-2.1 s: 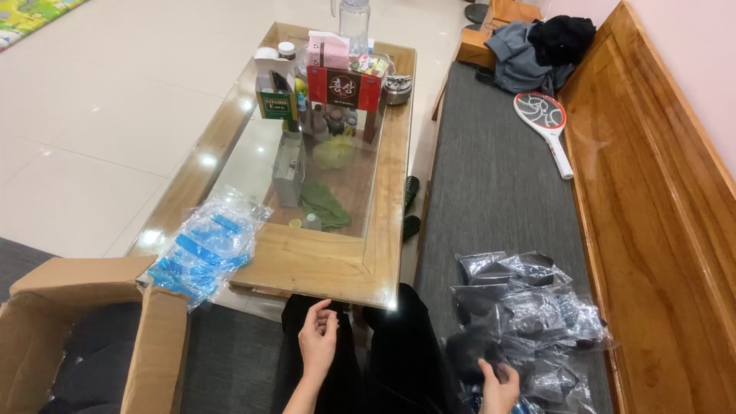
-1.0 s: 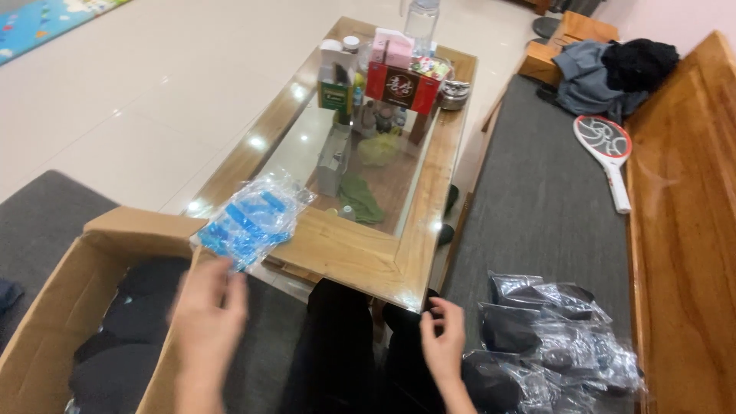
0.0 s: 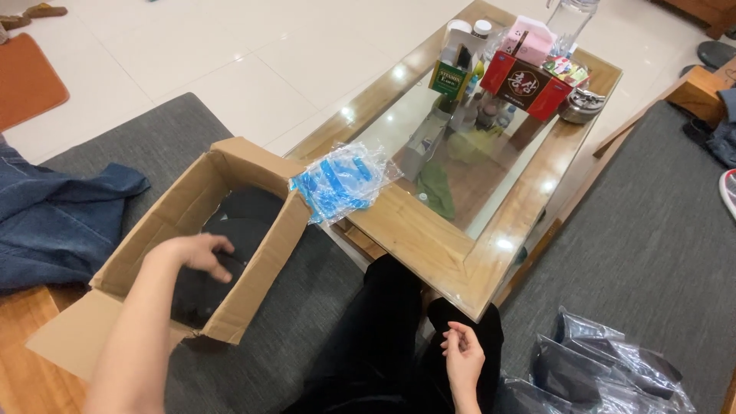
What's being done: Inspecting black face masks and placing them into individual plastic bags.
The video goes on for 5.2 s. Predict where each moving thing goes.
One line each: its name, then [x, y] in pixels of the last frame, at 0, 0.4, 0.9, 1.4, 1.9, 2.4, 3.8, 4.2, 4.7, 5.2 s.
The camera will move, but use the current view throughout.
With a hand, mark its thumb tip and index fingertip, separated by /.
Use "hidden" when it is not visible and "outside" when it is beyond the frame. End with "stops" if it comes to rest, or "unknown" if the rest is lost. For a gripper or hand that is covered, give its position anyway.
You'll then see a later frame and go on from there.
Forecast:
stack of black face masks: [198, 287] [201, 292] [204, 283] [424, 299] [481, 283] [480, 279] [478, 282] [489, 283] [467, 290] [458, 286]
left hand: [224, 282]/[230, 251] [215, 293]/[222, 260] [200, 292]/[213, 251] [422, 272]/[421, 268] [459, 295]/[477, 251] [458, 294]/[477, 258] [457, 297]/[481, 274] [462, 298]/[442, 255] [452, 301]/[455, 293] [448, 299]/[448, 285]
right hand: [451, 333]/[448, 326] [453, 335]/[448, 328] [453, 337]/[447, 330] [439, 304]/[457, 258] [467, 307]/[480, 284] [468, 303]/[490, 276] [467, 302]/[477, 280] [475, 302]/[485, 285] [469, 306]/[471, 288] [462, 307]/[486, 286]

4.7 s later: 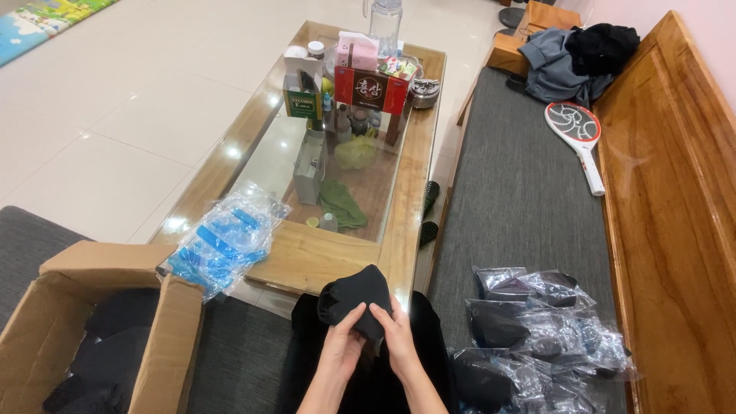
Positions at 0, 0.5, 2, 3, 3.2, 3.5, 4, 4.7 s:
stack of black face masks: [355, 299] [345, 300] [308, 305] [334, 310] [335, 310] stops
left hand: [359, 310]/[363, 301] [356, 310]/[353, 296] [315, 311]/[318, 306] [342, 319]/[342, 309] [345, 319]/[346, 310] [346, 319]/[348, 308] [346, 318]/[347, 309] [351, 317]/[348, 302]
right hand: [374, 309]/[373, 289] [368, 312]/[382, 283] [401, 291]/[404, 293] [393, 297]/[407, 281] [393, 296]/[407, 282] [393, 297]/[407, 281] [393, 297]/[407, 282] [379, 301]/[376, 289]

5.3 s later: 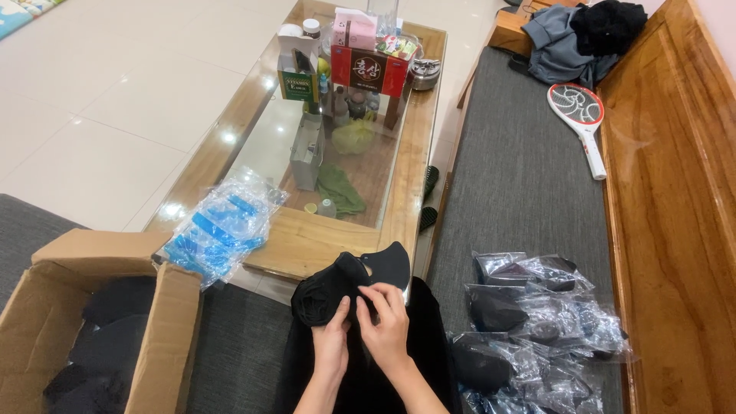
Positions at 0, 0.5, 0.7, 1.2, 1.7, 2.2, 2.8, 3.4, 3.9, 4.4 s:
stack of black face masks: [329, 293] [327, 298] [313, 293] [316, 296] [323, 296] [329, 295] stops
black face mask: hidden [350, 285] [368, 272] [385, 268] stops
left hand: [348, 302]/[342, 288] [347, 304]/[348, 297] [326, 299]/[327, 293] [326, 303]/[326, 298] [333, 305]/[331, 297] [340, 307]/[336, 298] [341, 306]/[340, 294] stops
right hand: [360, 301]/[360, 289] [370, 295]/[372, 287] [385, 284]/[385, 280] [398, 278]/[404, 273] [391, 284]/[407, 265] [389, 285]/[398, 272] [389, 285]/[398, 271] [391, 287]/[397, 272] [368, 292]/[368, 277] [355, 304]/[363, 277]

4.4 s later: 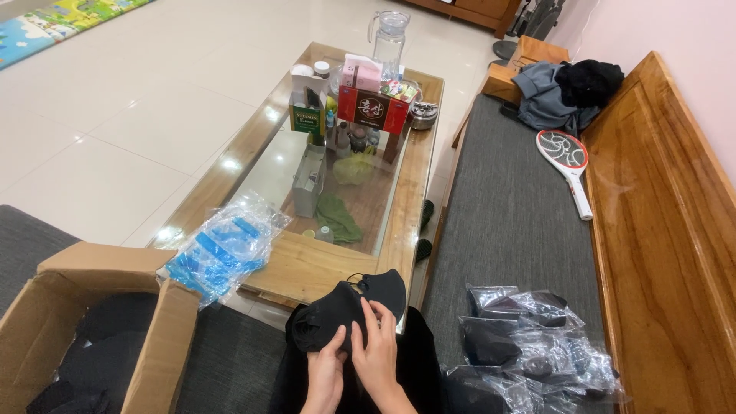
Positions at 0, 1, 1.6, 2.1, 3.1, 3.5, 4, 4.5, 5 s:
stack of black face masks: [330, 319] [322, 320] [327, 318] [342, 321] [327, 320] [321, 323] [312, 320] [327, 331] [337, 337]
black face mask: hidden hidden hidden hidden hidden [343, 310] [387, 292] [390, 309] [390, 309]
left hand: [342, 332]/[341, 320] [342, 329]/[339, 316] [342, 329]/[336, 313] [354, 337]/[349, 321] [343, 332]/[338, 317] [336, 328]/[337, 320] [322, 328]/[319, 320] [337, 342]/[336, 332] [347, 347]/[346, 335]
right hand: [354, 327]/[362, 300] [356, 325]/[359, 314] [357, 325]/[363, 303] [364, 314]/[372, 287] [356, 330]/[362, 318] [363, 319]/[365, 311] [397, 305]/[402, 306] [392, 315]/[403, 302] [393, 320]/[404, 305]

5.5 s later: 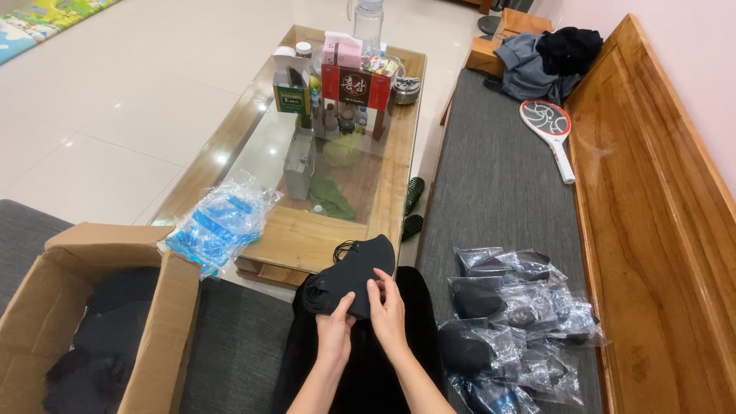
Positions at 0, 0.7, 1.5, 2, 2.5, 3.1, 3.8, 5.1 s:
stack of black face masks: [340, 289] [344, 298] [340, 299] [338, 295] [337, 298] [319, 297] [317, 298] [329, 296]
left hand: [351, 298]/[346, 286] [355, 306]/[356, 298] [353, 306]/[358, 303] [351, 303]/[357, 300] [354, 304]/[356, 299] [343, 287]/[317, 304] [330, 304]/[331, 297] [342, 303]/[339, 291]
right hand: [370, 285]/[374, 272] [372, 298]/[375, 280] [364, 301]/[372, 287] [362, 302]/[371, 276] [364, 298]/[369, 292] [375, 265]/[374, 264] [381, 269]/[394, 261] [356, 289]/[358, 273]

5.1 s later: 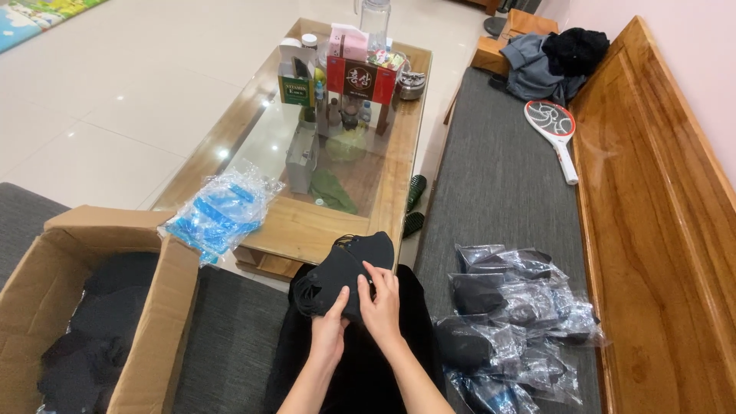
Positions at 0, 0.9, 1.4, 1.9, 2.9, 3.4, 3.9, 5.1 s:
stack of black face masks: [332, 286] [343, 293] [317, 292] [313, 290] [322, 290] stops
black face mask: hidden hidden [330, 278] [365, 245] [371, 254] stops
left hand: [345, 294]/[342, 282] [358, 303]/[357, 297] [333, 291]/[329, 283] [324, 292]/[320, 285] [334, 296]/[328, 286] [336, 296]/[331, 285] [338, 294]/[336, 285] [340, 295]/[340, 290]
right hand: [360, 280]/[362, 265] [362, 274]/[364, 263] [348, 295]/[351, 289] [378, 267]/[375, 267] [385, 273]/[391, 264] [385, 273]/[390, 264] [386, 268]/[388, 257] [348, 293]/[353, 286]

